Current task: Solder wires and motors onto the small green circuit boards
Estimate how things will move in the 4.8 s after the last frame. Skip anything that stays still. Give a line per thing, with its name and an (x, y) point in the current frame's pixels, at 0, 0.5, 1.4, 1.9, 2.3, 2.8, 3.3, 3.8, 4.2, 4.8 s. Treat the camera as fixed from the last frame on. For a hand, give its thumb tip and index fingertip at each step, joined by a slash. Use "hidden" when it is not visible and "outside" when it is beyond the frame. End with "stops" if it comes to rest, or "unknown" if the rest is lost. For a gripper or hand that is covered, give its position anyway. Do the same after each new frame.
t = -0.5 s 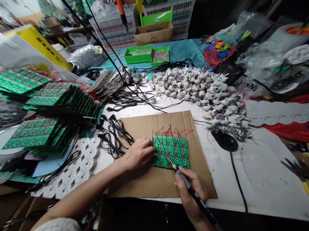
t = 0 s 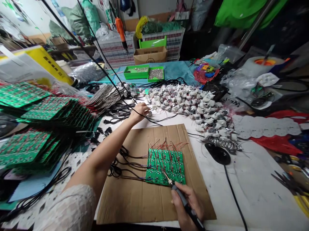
grey soldering iron: (186, 205) (188, 206) (181, 194) (178, 193) (176, 195) (178, 193) (181, 188) (178, 189) (179, 189) (184, 189)
bundled black power cord: (125, 110) (94, 108) (116, 140) stops
left hand: (148, 111)/(150, 112) (89, 89)/(93, 92) (150, 156)/(151, 158) (149, 157)/(151, 159) (149, 157)/(150, 159) (150, 157)/(151, 159) (150, 157)/(151, 159) stops
right hand: (175, 190)/(174, 184) (176, 189)/(175, 184) (167, 176)/(168, 172) (165, 176)/(166, 172) (164, 177)/(164, 172) (166, 176)/(168, 172) (168, 174)/(171, 169) (164, 172)/(165, 167) (165, 172)/(166, 168) (170, 174)/(172, 169)

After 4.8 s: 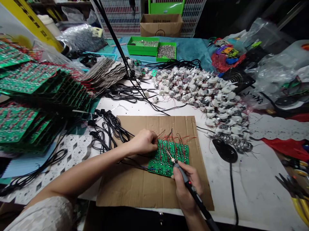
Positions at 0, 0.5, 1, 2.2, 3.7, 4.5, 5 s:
grey soldering iron: (189, 184) (191, 186) (196, 189) (217, 206) (204, 227) (198, 224) (198, 223)
bundled black power cord: hidden hidden hidden (105, 113) (137, 163) (137, 158) (139, 157)
left hand: (154, 145)/(155, 147) (154, 145)/(155, 147) (154, 146)/(155, 147) (98, 67)/(103, 65) (155, 173)/(162, 173) stops
right hand: (176, 167)/(177, 162) (178, 169)/(179, 163) (184, 173)/(184, 166) (202, 184)/(202, 177) (188, 202)/(187, 195) (183, 202)/(182, 194) (183, 202)/(181, 196)

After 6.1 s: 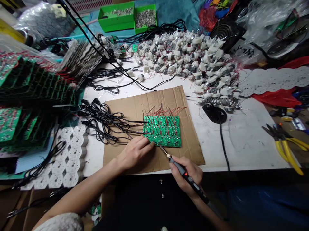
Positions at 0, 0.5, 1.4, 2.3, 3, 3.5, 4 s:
grey soldering iron: (185, 175) (193, 170) (190, 165) (190, 165) (194, 165) (191, 161) (189, 162)
bundled black power cord: (104, 118) (105, 117) (95, 114) (95, 114) hidden hidden hidden
left hand: (149, 147)/(154, 145) (149, 147)/(154, 145) (144, 128)/(145, 127) unknown
right hand: (172, 162)/(172, 159) (179, 159)/(180, 154) (181, 160)/(180, 154) (182, 159)/(179, 154) (184, 156)/(182, 152) (179, 151)/(178, 147) (175, 151)/(175, 147)

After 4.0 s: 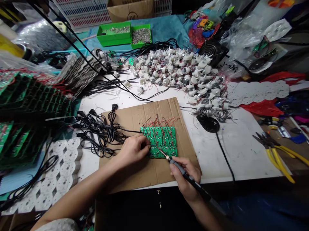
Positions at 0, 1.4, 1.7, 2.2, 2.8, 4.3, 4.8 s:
grey soldering iron: (186, 175) (184, 174) (184, 173) (184, 173) (181, 173) (185, 170) (184, 167)
left hand: (147, 146)/(147, 147) (147, 145)/(147, 147) (147, 145)/(147, 147) (148, 143)/(149, 145) (147, 144)/(148, 145) (141, 130)/(142, 130) (122, 83)/(122, 84)

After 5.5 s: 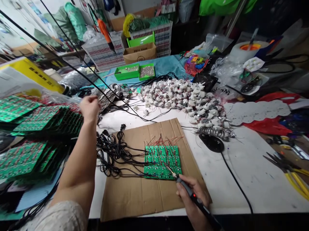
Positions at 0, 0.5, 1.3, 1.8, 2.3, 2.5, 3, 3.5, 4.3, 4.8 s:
grey soldering iron: (191, 194) (196, 198) (196, 190) (191, 186) (184, 178) (179, 175) (171, 171) (172, 170) (179, 182) (183, 184)
bundled black power cord: (98, 125) (122, 141) stops
left hand: (98, 99)/(98, 101) (154, 153)/(156, 153) (155, 152)/(154, 154) (152, 155)/(153, 156) (153, 154)/(153, 156) (154, 153)/(153, 156) (155, 154)/(154, 157) (155, 155)/(154, 158) (153, 152)/(154, 155) (157, 151)/(158, 153)
right hand: (179, 183)/(178, 178) (181, 184)/(181, 178) (182, 177)/(183, 171) (176, 173)/(177, 168) (171, 168)/(171, 159) (164, 159)/(163, 150) (159, 155)/(158, 148) (160, 154)/(159, 147) (170, 174)/(168, 160) (174, 175)/(172, 162)

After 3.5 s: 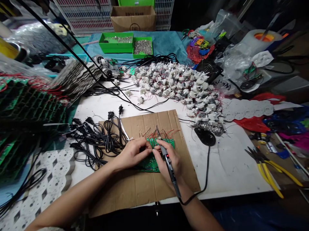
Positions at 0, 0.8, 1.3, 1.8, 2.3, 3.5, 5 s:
grey soldering iron: (169, 166) (178, 179) (182, 181) (182, 180) (181, 185) (176, 182) (182, 183)
left hand: (151, 149)/(149, 152) (148, 145)/(148, 148) (153, 144)/(153, 146) (151, 147)/(150, 148) stops
right hand: (157, 149)/(156, 141) (169, 170)/(167, 156) (172, 172)/(170, 158) (172, 170)/(170, 158) (171, 174)/(167, 162) (166, 169)/(160, 163) (170, 169)/(168, 161)

